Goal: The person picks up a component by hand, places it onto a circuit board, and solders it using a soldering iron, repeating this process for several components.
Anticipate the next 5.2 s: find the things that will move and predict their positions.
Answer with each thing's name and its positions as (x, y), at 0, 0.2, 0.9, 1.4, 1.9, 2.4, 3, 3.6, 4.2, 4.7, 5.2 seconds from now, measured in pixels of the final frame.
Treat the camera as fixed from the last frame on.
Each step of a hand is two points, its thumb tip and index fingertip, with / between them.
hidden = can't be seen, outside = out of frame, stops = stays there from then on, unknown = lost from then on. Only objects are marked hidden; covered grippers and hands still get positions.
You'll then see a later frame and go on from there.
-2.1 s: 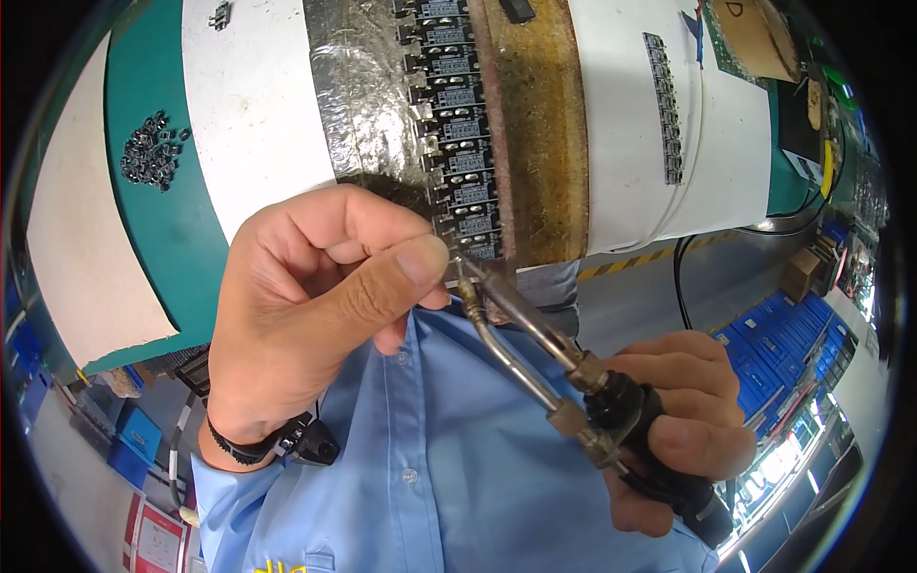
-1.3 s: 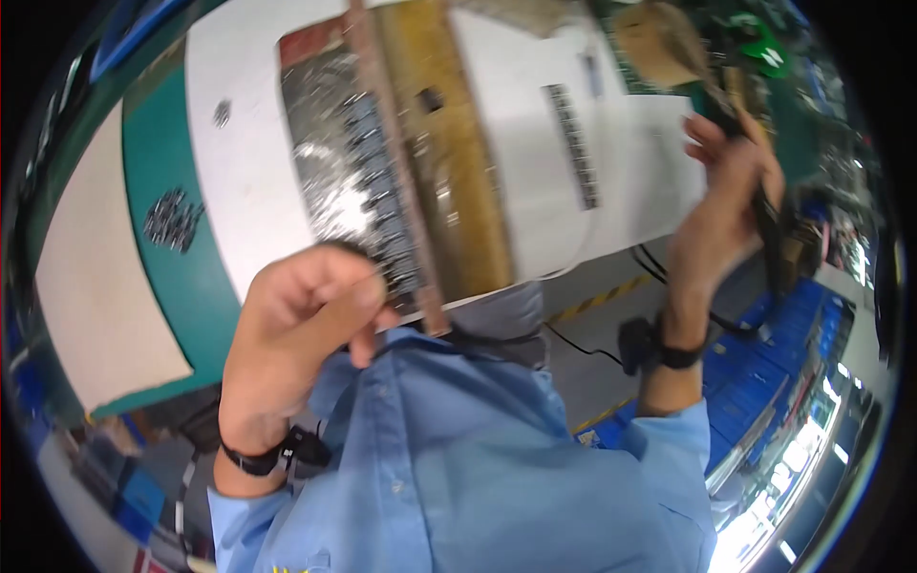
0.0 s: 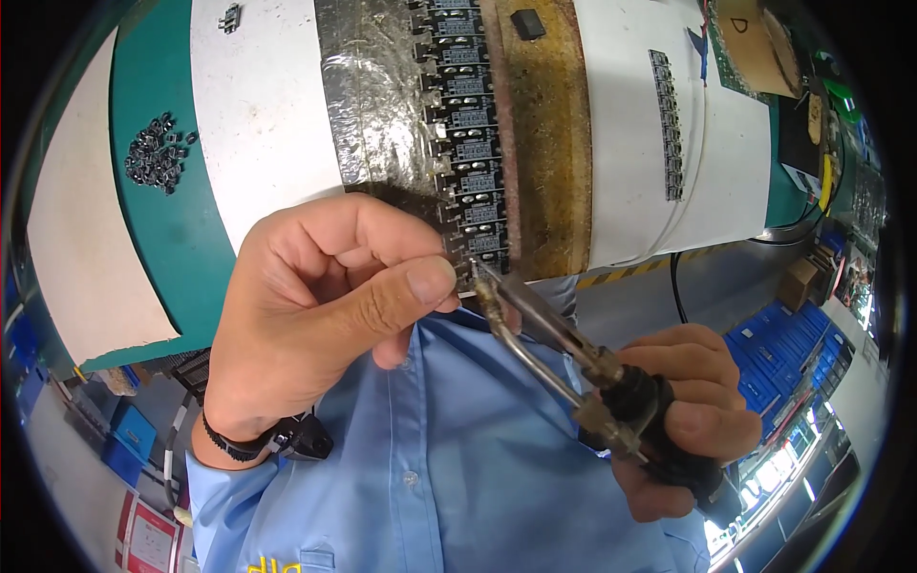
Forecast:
black soldering iron with solder feed tube: (628, 397) (624, 402) (643, 403) (618, 273) (630, 244) (806, 162) (794, 250) (728, 422) (729, 486) (786, 345) (729, 375)
narrow black circuit board strip: (467, 140) (467, 140) (467, 140) (467, 140) (467, 140) (467, 140) (485, 94) (458, 333) (361, 344) (505, 422) (484, 411)
left hand: (442, 269)/(426, 257) (447, 268)/(428, 259) (445, 262)/(424, 260) (414, 245)/(431, 258) (406, 222)/(434, 239) (387, 34)/(368, 18) outside (413, 83)/(497, 85) (288, 89)/(385, 61) (200, 180)/(328, 104) (439, 479)/(450, 451)
right hand: (635, 532)/(677, 414) (645, 525)/(680, 411) (664, 535)/(692, 418) (524, 424)/(620, 392) (521, 400)/(598, 349) (802, 152)/(817, 135) (747, 323)/(790, 240) (560, 466)/(643, 551) (568, 496)/outside (575, 458)/(677, 494) (549, 456)/(672, 494)

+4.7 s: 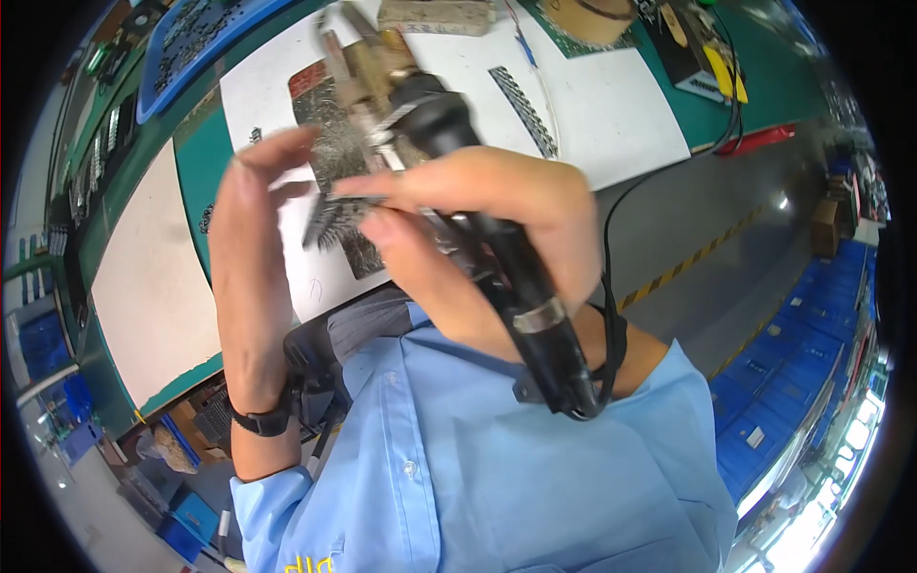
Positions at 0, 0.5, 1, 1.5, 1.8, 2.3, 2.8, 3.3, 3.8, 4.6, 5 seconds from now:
black soldering iron with solder feed tube: (437, 132) (467, 176) (462, 178) (474, 187) (470, 178) (586, 144) (598, 132) (559, 117) (577, 105) (484, 145) (467, 149)
narrow black circuit board strip: (341, 218) (413, 302) (419, 302) (421, 306) (412, 301) (240, 0) hidden hidden hidden hidden hidden
narrow black circuit board strip: (524, 110) (524, 110) (524, 110) (524, 110) (524, 110) (524, 110) (524, 110) (515, 110) (484, 100) (362, 167) (374, 168)
left hand: (263, 177)/(300, 159) (345, 293)/(364, 300) (348, 295)/(365, 299) (347, 299)/(365, 308) (354, 302)/(372, 308) (241, 2)/(241, 9) outside (228, 57)/(238, 56) (456, 103)/(452, 108) (354, 133)/(350, 153) (373, 139)/(368, 156)
right hand: (387, 242)/(388, 202) (432, 305)/(445, 242) (422, 292)/(448, 257) (435, 301)/(460, 268) (439, 301)/(456, 250) (547, 222)/(582, 185) (562, 162)/(573, 143) (556, 162)/(549, 144) (532, 139)/(546, 124) (457, 220)/(465, 176) (441, 228)/(422, 197)

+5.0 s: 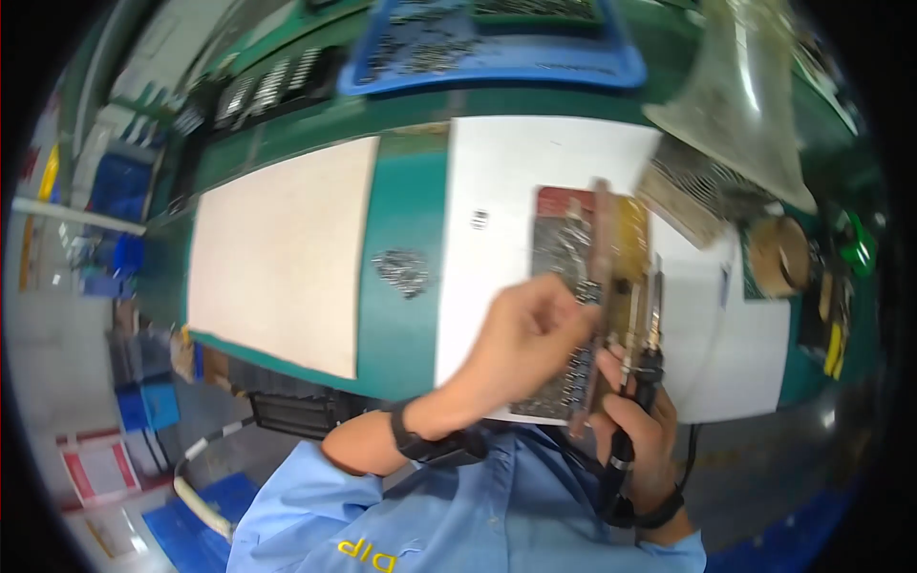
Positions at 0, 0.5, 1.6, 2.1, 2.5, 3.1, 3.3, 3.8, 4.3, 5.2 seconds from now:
black soldering iron with solder feed tube: (649, 370) (638, 360) (675, 371) (614, 367) (606, 384) (610, 375) (596, 385) (609, 373) (590, 377) (582, 375)
small metal component: hidden hidden hidden (536, 402) (543, 402) (536, 411) (535, 410) (528, 414) (521, 426) (510, 436)
left hand: (587, 315)/(574, 325) (567, 331)/(556, 336) (443, 289)/(439, 285) (519, 385)/(530, 398) (522, 395)/(532, 402) (517, 407)/(527, 401) (519, 410)/(528, 407) (516, 417)/(518, 404) (522, 429)/(516, 410) (507, 435)/(503, 420)
right hand: (594, 412)/(602, 394) (613, 384)/(617, 361) (597, 429)/(641, 412) (529, 417)/(565, 426) (543, 423)/(573, 440) (537, 434)/(578, 433) (546, 430)/(562, 432) (545, 434)/(571, 439) (535, 445)/(567, 437) (529, 466)/(559, 454)

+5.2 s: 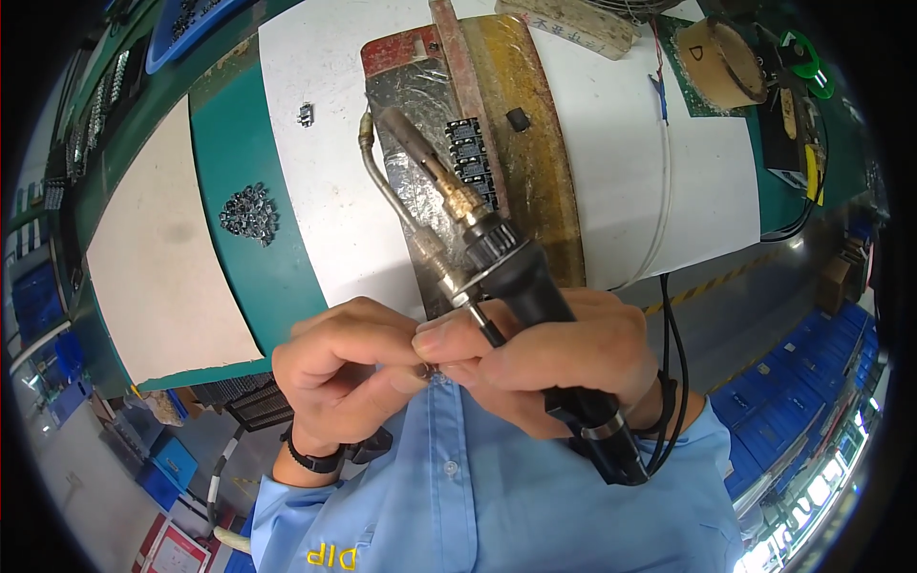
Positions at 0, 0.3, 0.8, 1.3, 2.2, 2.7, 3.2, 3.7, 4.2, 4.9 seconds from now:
black soldering iron with solder feed tube: (502, 255) (503, 256) (517, 278) (594, 157) (554, 146) (556, 135) (555, 133) (563, 144) (561, 132) (618, 211)
narrow black circuit board strip: (474, 175) (474, 175) (474, 175) (474, 175) (478, 197) (476, 184) (476, 184) (477, 205) (476, 192) (476, 192)
small metal component: (428, 371) (428, 375) (433, 372) (430, 231) (443, 183) (449, 161) (448, 160) stops
left hand: (427, 370)/(410, 353) (424, 374)/(411, 362) (418, 374)/(421, 353) (409, 236)/(419, 233) unknown
right hand: (474, 400)/(503, 381) (461, 389)/(503, 377) (463, 384)/(489, 388) (491, 302)/(533, 244) (500, 216)/(527, 180) (519, 202)/(528, 189) (519, 215)/(523, 187) (512, 227)/(534, 179) (506, 234)/(534, 179) (643, 357)/(660, 202)

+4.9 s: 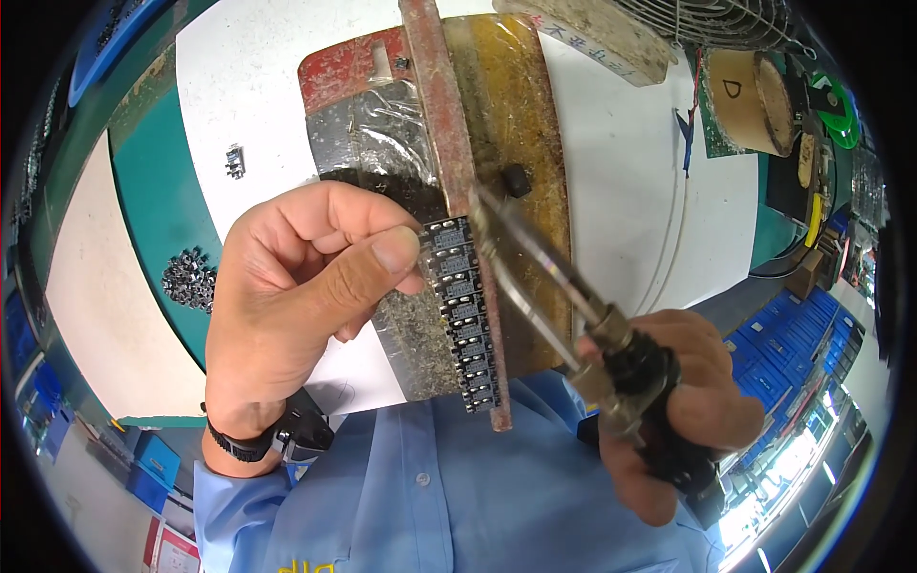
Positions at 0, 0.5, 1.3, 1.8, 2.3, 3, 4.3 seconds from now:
black soldering iron with solder feed tube: (633, 365) (598, 377) (599, 382) (604, 376) (773, 255) (631, 373) (617, 436)
small metal component: (424, 238) (428, 239) (433, 241) (433, 239) (397, 246) (444, 201) (444, 201)
right hand: (620, 514)/(684, 394) (608, 538)/(651, 391) (610, 508)/(658, 402) (614, 500)/(663, 389) (751, 322)/(786, 265) (676, 514)/(696, 356) (590, 548)/(649, 444)

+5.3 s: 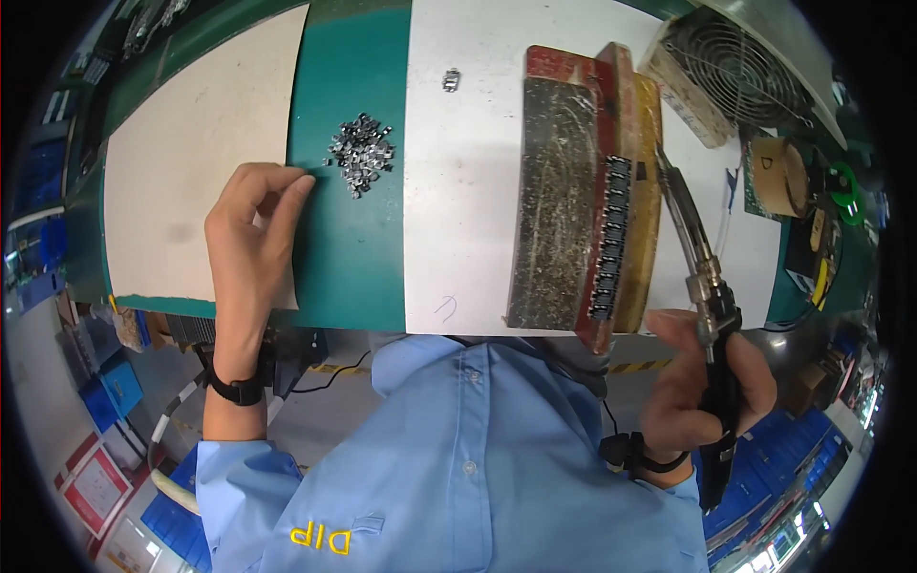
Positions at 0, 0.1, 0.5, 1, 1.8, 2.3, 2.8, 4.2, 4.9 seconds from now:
black soldering iron with solder feed tube: (718, 321) (719, 317) (720, 310) (677, 239) (647, 225) (658, 214) (665, 226) (703, 295) (693, 292)
small metal component: (311, 175) (308, 167) (346, 174) (616, 271) (601, 272) (604, 259) (611, 264) (595, 197) (600, 194)
left hand: (303, 191)/(298, 180) (307, 190)/(302, 182) (345, 186)/(346, 183) (590, 260)/(602, 277) (573, 263)/(574, 262) (568, 262)/(570, 256) (583, 265)/(585, 267) (582, 188)/(581, 193) (595, 183)/(583, 192)
right hand: (691, 452)/(736, 332) (692, 464)/(739, 344) (671, 445)/(716, 331) (621, 319)/(673, 271) (620, 297)/(644, 262) (619, 298)/(674, 241) (629, 304)/(674, 255) (710, 401)/(736, 299) (720, 366)/(723, 297)

